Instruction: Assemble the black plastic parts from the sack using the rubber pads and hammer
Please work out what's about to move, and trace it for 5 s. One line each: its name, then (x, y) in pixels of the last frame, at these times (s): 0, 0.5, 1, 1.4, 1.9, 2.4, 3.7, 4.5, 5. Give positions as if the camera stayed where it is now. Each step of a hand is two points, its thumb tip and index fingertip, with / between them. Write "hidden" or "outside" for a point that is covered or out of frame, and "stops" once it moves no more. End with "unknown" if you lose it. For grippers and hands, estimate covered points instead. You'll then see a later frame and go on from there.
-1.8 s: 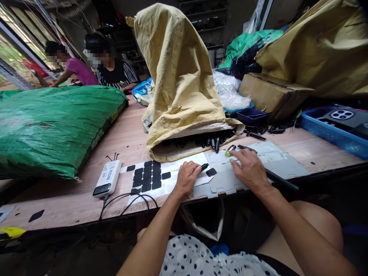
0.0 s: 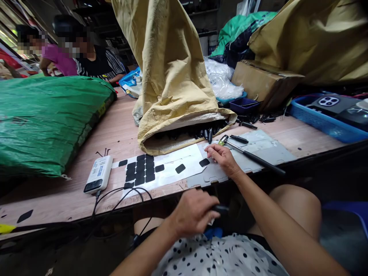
small hammer with black handle: (251, 156) (251, 156) (251, 156) (252, 156) (243, 160) (224, 177) (255, 157) stops
black plastic part: (239, 140) (239, 140) (241, 135) (192, 157) (192, 163) stops
left hand: (213, 205)/(216, 200) (237, 186)/(240, 185) (240, 135)/(239, 134) (193, 158)/(193, 155) (194, 167)/(193, 162) (194, 167)/(193, 162) (190, 161)/(192, 162) (190, 162)/(192, 164) (190, 163)/(191, 160)
right hand: (208, 148)/(206, 151) (201, 161)/(200, 162) (203, 167)/(199, 164) (221, 149)/(219, 147) (228, 151)/(226, 151) (211, 168)/(205, 159) (196, 163)/(199, 161) (195, 163)/(198, 164) (194, 166)/(201, 166)

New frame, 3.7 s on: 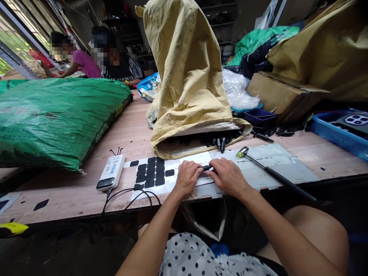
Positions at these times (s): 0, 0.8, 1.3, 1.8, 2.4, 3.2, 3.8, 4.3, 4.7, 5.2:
black plastic part: (205, 168) (206, 169) (204, 168) (203, 173) (203, 170) (203, 172) (222, 220) hidden hidden hidden
left hand: (202, 169)/(203, 170) (202, 170)/(203, 172) (202, 171)/(203, 168) (203, 176)/(202, 175) (203, 172)/(202, 170) (204, 175)/(205, 171) (221, 223)/(221, 219) (210, 173)/(209, 167) (191, 135)/(177, 130) (198, 146)/(194, 145)
right hand: (208, 171)/(210, 170) (207, 172)/(210, 173) (206, 175)/(213, 176) (208, 172)/(214, 177) (204, 175)/(213, 176) (208, 171)/(213, 177) (227, 157)/(222, 159) (223, 158)/(220, 161) (222, 157)/(220, 161) (219, 159)/(217, 163)

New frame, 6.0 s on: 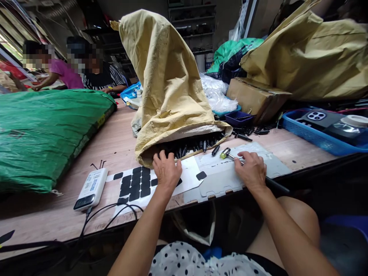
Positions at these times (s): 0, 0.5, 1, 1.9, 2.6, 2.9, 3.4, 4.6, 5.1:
small hammer with black handle: (252, 170) (252, 170) (252, 170) (217, 195) (243, 176) (258, 170) stops
black plastic part: (216, 150) (205, 161) (194, 173) (191, 175) (192, 171) (188, 166) (188, 167) hidden hidden
left hand: (180, 159)/(176, 155) (217, 154)/(213, 153) (193, 177)/(191, 173) (194, 178)/(193, 175) (193, 175)/(192, 173) (184, 167)/(189, 177) (184, 167)/(188, 178) (157, 162)/(162, 155) (178, 167)/(183, 164)
right hand: (236, 158)/(238, 156) (236, 160)/(237, 159) (236, 159)/(238, 160) (207, 183)/(199, 170) (230, 167)/(223, 154) (246, 160)/(242, 152) stops

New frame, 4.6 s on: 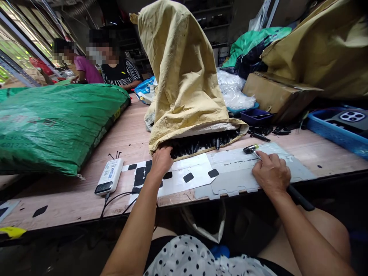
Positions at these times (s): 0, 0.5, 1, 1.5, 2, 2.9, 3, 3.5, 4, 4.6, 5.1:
small hammer with black handle: (277, 175) (277, 174) (277, 174) (278, 173) (277, 173) (277, 173) (277, 173) (264, 175) (238, 198) (267, 182) (280, 171)
black plastic part: hidden (194, 158) (209, 167) stops
left hand: (169, 156)/(174, 150) (190, 163)/(194, 160) (206, 170)/(209, 166) (206, 167)/(211, 166) (206, 169)/(211, 167) (208, 169)/(212, 169) (209, 170)/(213, 169) (211, 173)/(211, 169) (212, 174)/(210, 172) (210, 173)/(211, 170) (210, 171)/(212, 169)
right hand: (261, 161)/(259, 152) (260, 161)/(259, 152) (260, 162)/(259, 152) (239, 164)/(238, 153) (211, 172)/(217, 173) (224, 168)/(225, 164) (241, 162)/(243, 156) (251, 166)/(249, 162) (230, 187)/(219, 173) (254, 171)/(248, 160) (266, 158)/(261, 152)

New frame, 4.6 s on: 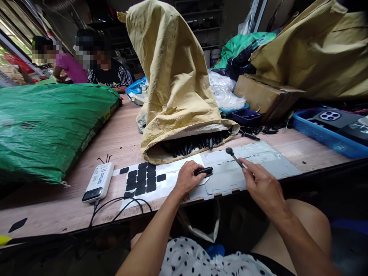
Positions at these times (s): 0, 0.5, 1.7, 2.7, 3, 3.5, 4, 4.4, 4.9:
small hammer with black handle: (257, 180) (270, 168) (265, 165) (265, 165) (265, 165) (265, 165) (268, 164) (239, 180) (229, 187)
left hand: (204, 174)/(205, 170) (204, 171)/(205, 170) (204, 171)/(206, 171) (200, 186)/(202, 187) (165, 153)/(169, 147) (200, 170)/(201, 165) stops
right hand: (245, 170)/(240, 159) (256, 157)/(252, 151) (219, 159)/(219, 155) (228, 155)/(226, 154) (228, 154)/(226, 154) (228, 154)/(226, 155) (252, 152)/(257, 152) (227, 166)/(220, 157) (217, 175)/(208, 163)

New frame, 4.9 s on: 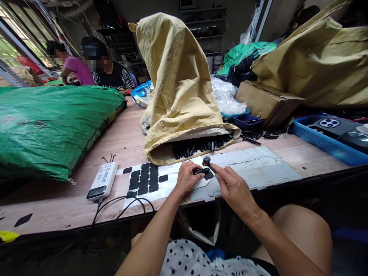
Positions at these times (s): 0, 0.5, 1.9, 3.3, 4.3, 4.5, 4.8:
small hammer with black handle: (230, 189) (269, 172) (271, 170) stops
left hand: (203, 175)/(203, 170) (201, 171)/(203, 169) (202, 172)/(203, 171) (205, 176)/(203, 173) (206, 228)/(207, 224) (213, 214)/(212, 211) (176, 152)/(174, 154)
right hand: (218, 177)/(210, 166) (252, 160)/(251, 154) (208, 174)/(209, 171) (206, 172)/(209, 175) (229, 156)/(230, 153) stops

